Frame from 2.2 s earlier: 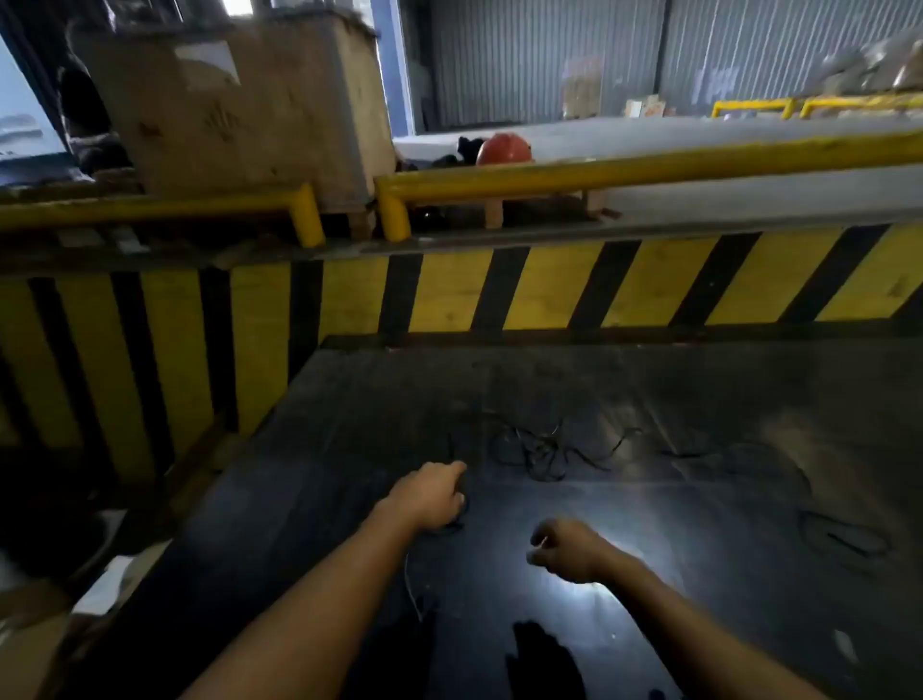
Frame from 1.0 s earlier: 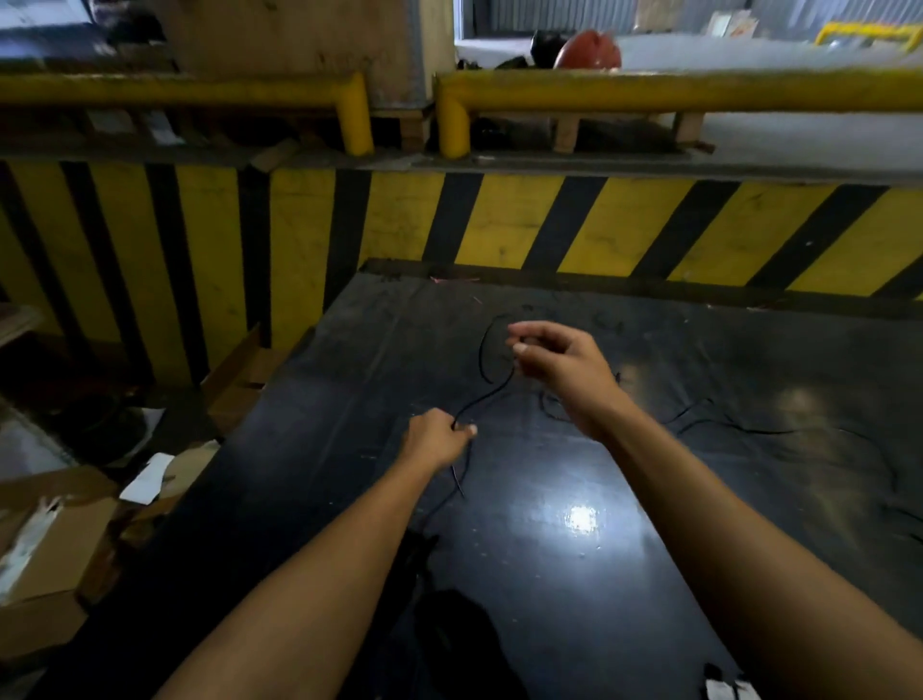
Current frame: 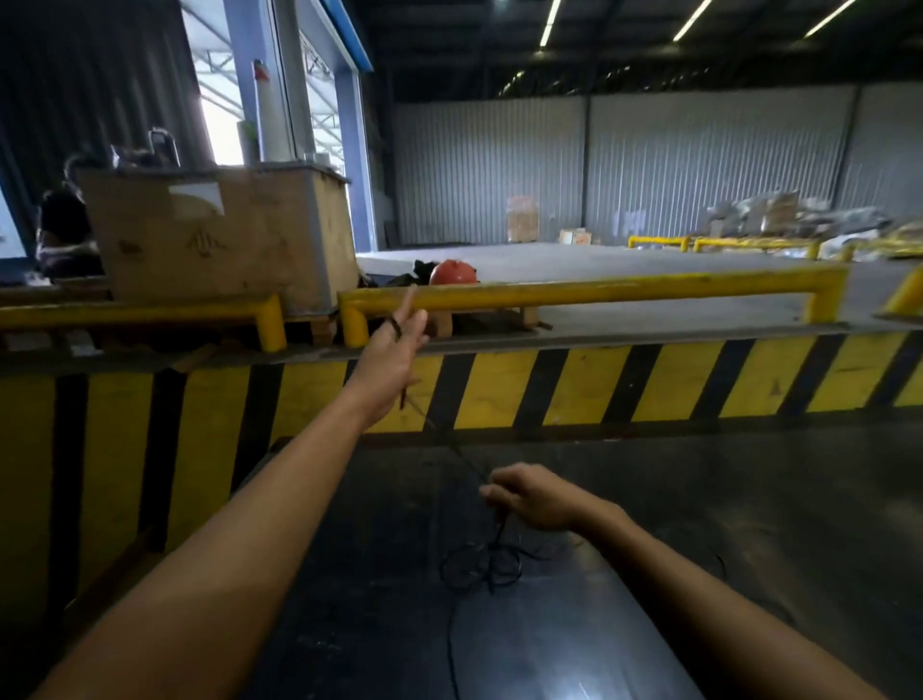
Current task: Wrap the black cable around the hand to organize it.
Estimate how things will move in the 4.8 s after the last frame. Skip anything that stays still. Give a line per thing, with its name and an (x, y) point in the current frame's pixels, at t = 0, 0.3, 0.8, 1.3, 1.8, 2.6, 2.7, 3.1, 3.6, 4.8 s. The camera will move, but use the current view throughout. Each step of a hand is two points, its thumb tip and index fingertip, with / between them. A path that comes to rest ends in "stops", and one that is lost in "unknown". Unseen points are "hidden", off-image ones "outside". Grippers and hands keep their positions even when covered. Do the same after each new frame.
black cable: (486, 556) (541, 565) (455, 479) (612, 529) (457, 429) (470, 352) (438, 343) (575, 458) (538, 428) (342, 306)
left hand: (424, 314)/(417, 285) (462, 418)/(454, 425) (423, 268)/(451, 254) (473, 383)/(495, 397) (365, 267)/(392, 258) (407, 235)/(454, 225) (396, 257)/(425, 246) (501, 407)/(489, 405) (482, 395)/(472, 425) (305, 261)/(325, 251)
right hand: (482, 489)/(495, 508) (517, 371)/(517, 383) (448, 526)/(462, 546) (521, 323)/(524, 329) (475, 474)/(486, 493) (504, 452)/(524, 488) (503, 460)/(530, 484) (541, 397)/(536, 395) (541, 389)/(539, 388) (620, 437)/(617, 464)

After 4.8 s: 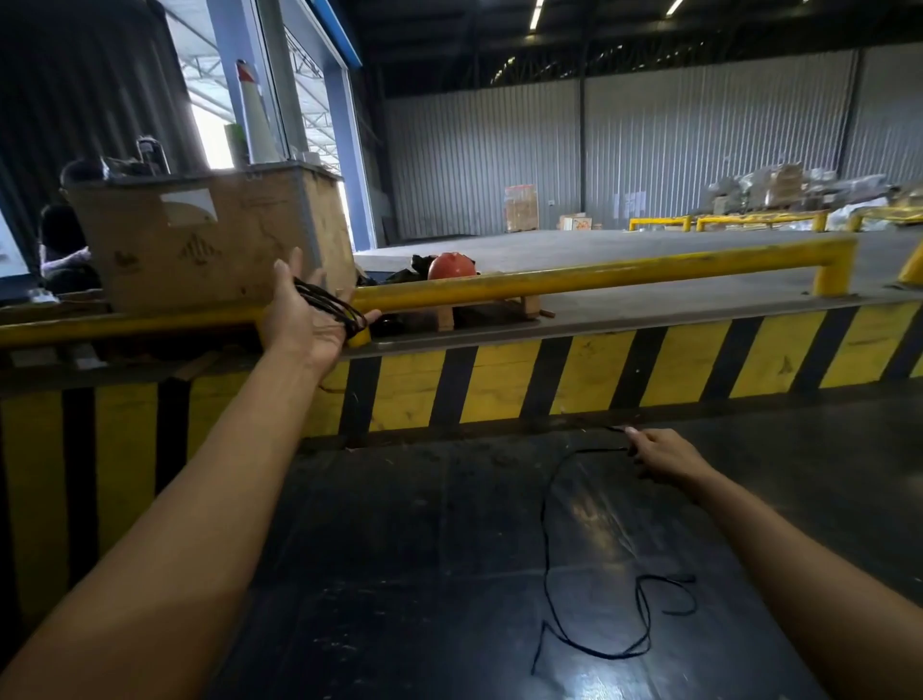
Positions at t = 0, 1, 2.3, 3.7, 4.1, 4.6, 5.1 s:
black cable: (332, 307) (407, 424) (474, 359) (422, 376) (475, 411) (417, 352) (468, 400)
left hand: (287, 264)/(309, 252) (441, 362)/(458, 372) (477, 278)/(533, 285) (439, 319)/(458, 313) (488, 330)/(538, 345) (417, 287)/(447, 284) (481, 315)/(541, 339)
right hand: (625, 426)/(624, 455) (510, 330)/(513, 338) (516, 353)/(504, 381) (496, 400)/(509, 417) (540, 310)/(548, 326) (478, 433)/(487, 451) (530, 314)/(526, 339)

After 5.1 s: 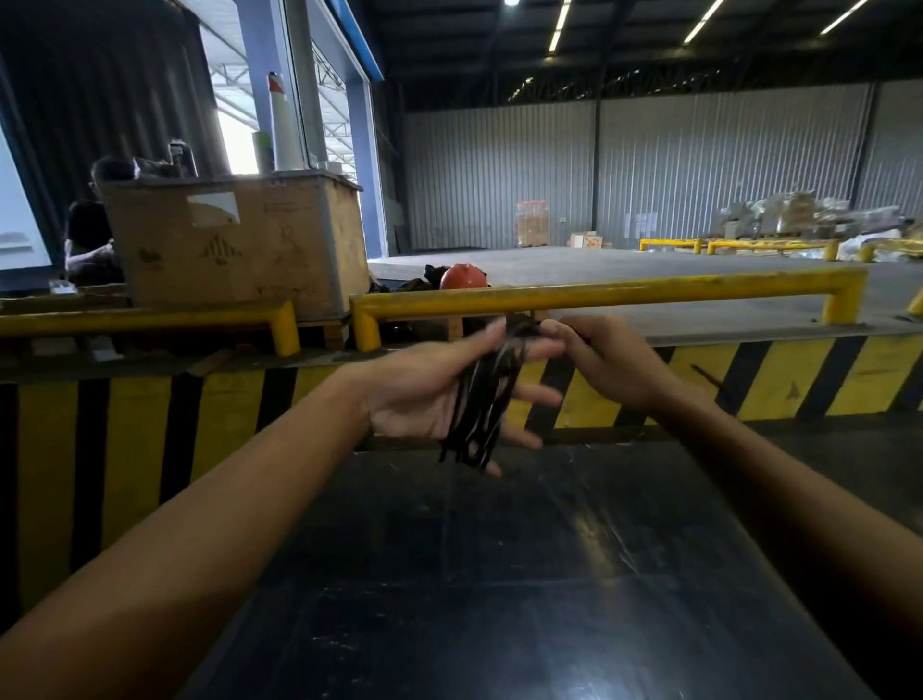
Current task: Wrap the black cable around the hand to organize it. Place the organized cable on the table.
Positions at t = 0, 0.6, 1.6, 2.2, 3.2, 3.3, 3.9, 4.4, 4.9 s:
black cable: (483, 404) (453, 404) (540, 481) (528, 456) (553, 589) (554, 613) outside outside outside
white and black cable tie: hidden hidden hidden hidden outside outside outside outside (585, 677)
left hand: (501, 324)/(555, 350) (477, 344)/(498, 350) (560, 399)/(537, 454) (530, 383)/(524, 420) (557, 516)/(549, 538) (561, 538)/(562, 558) outside outside (555, 644)/(552, 661)
right hand: (545, 326)/(540, 349) (467, 449)/(470, 469) (558, 405)/(515, 396) (540, 429)/(526, 411) (558, 567)/(562, 587) (560, 597)/(563, 616) outside outside (583, 670)/(583, 665)

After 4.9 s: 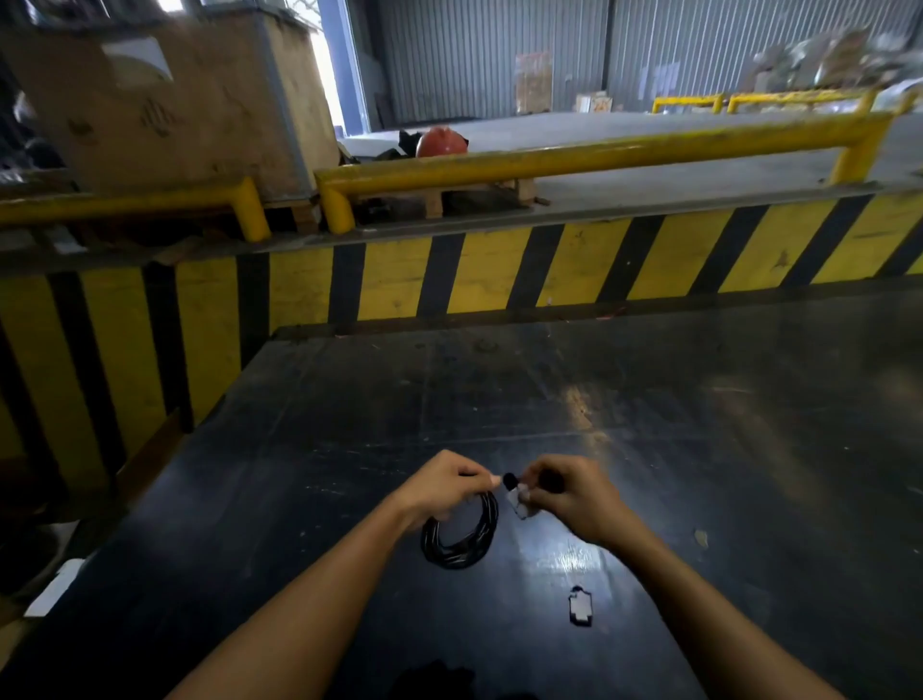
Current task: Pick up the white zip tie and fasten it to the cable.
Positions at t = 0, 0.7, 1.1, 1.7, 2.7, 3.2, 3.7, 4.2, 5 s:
black cable: (460, 527) (467, 436) (471, 404) (473, 375) (500, 410) (493, 401) (496, 396) (496, 398) (493, 420)
white and black cable tie: (518, 497) (521, 400) (522, 346) (506, 351) (501, 357) (500, 371) (502, 357) (514, 352) (500, 369)
left hand: (500, 476)/(498, 490) (514, 376)/(514, 396) (496, 340)/(503, 355) (463, 297)/(483, 325) (510, 324)/(519, 351) (504, 331)/(508, 328) (503, 330)/(512, 326) (508, 335)/(503, 306) (488, 347)/(488, 310)
right hand: (523, 494)/(523, 491) (522, 391)/(519, 391) (539, 349)/(535, 354) (527, 347)/(515, 355) (519, 350)/(518, 336) (520, 374)/(521, 363) (521, 359)/(520, 355) (523, 346)/(522, 347) (506, 359)/(498, 362)

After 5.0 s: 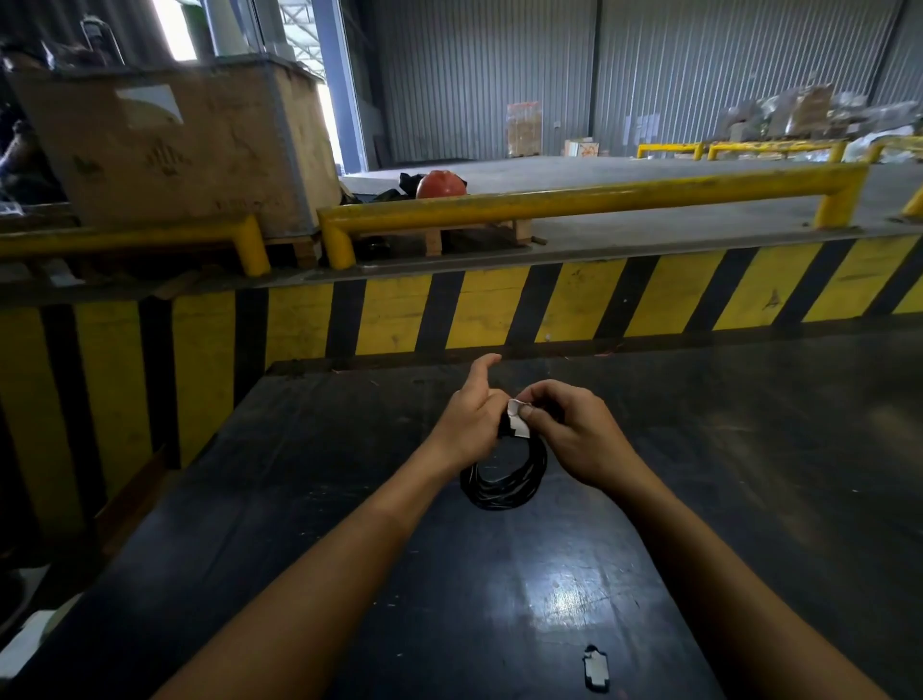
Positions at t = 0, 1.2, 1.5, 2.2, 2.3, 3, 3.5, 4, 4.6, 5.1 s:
black cable: (505, 468) (467, 624) (475, 632) (510, 501) (508, 491) (508, 472) (501, 460) (509, 459) (528, 410) (513, 402)
white and black cable tie: (518, 419) (485, 579) (496, 587) hidden hidden hidden (529, 432) hidden hidden (554, 421)
white and black cable tie: (596, 668) (596, 663) (592, 681) (538, 463) (535, 454) (528, 436) (545, 408) (560, 424) (586, 393) (604, 356)
left hand: (500, 391)/(499, 353) (473, 557)/(473, 582) (484, 568)/(487, 566) (529, 430)/(530, 461) (527, 422)/(524, 454) (522, 404)/(504, 437) (508, 391)/(512, 422) (526, 379)/(533, 403) (509, 413)/(514, 403) (495, 381)/(500, 380)
right hand: (520, 405)/(512, 408) (582, 662)/(596, 647) (595, 672)/(591, 666) (542, 450)/(539, 445) (535, 444)/(535, 436) (532, 428)/(537, 432) (554, 407)/(558, 415) (528, 438)/(533, 425) (558, 397)/(552, 396) (600, 368)/(585, 354)

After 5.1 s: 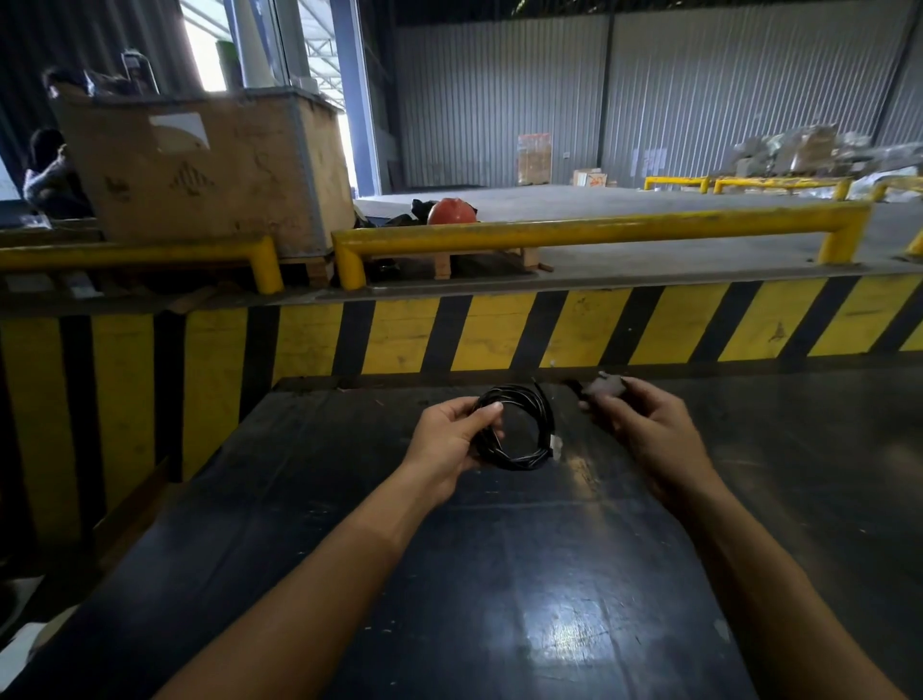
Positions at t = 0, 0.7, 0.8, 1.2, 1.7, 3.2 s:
black cable: (515, 427) (534, 452) (538, 453) (536, 481) (527, 536) (526, 604)
white and black cable tie: (555, 447) hidden hidden hidden (538, 579) (497, 621)
white and black cable tie: (603, 387) (566, 416) (561, 420) (541, 436) (538, 483) (559, 590)
left hand: (498, 406)/(503, 405) (523, 418)/(530, 417) (528, 418)/(539, 417) (525, 432)/(534, 414) (526, 482)/(535, 410) (511, 608)/(506, 600)
right hand: (601, 397)/(586, 383) (538, 447)/(526, 431) (538, 444)/(526, 429) (545, 447)/(540, 433) (541, 475)/(540, 473) (539, 592)/(548, 593)

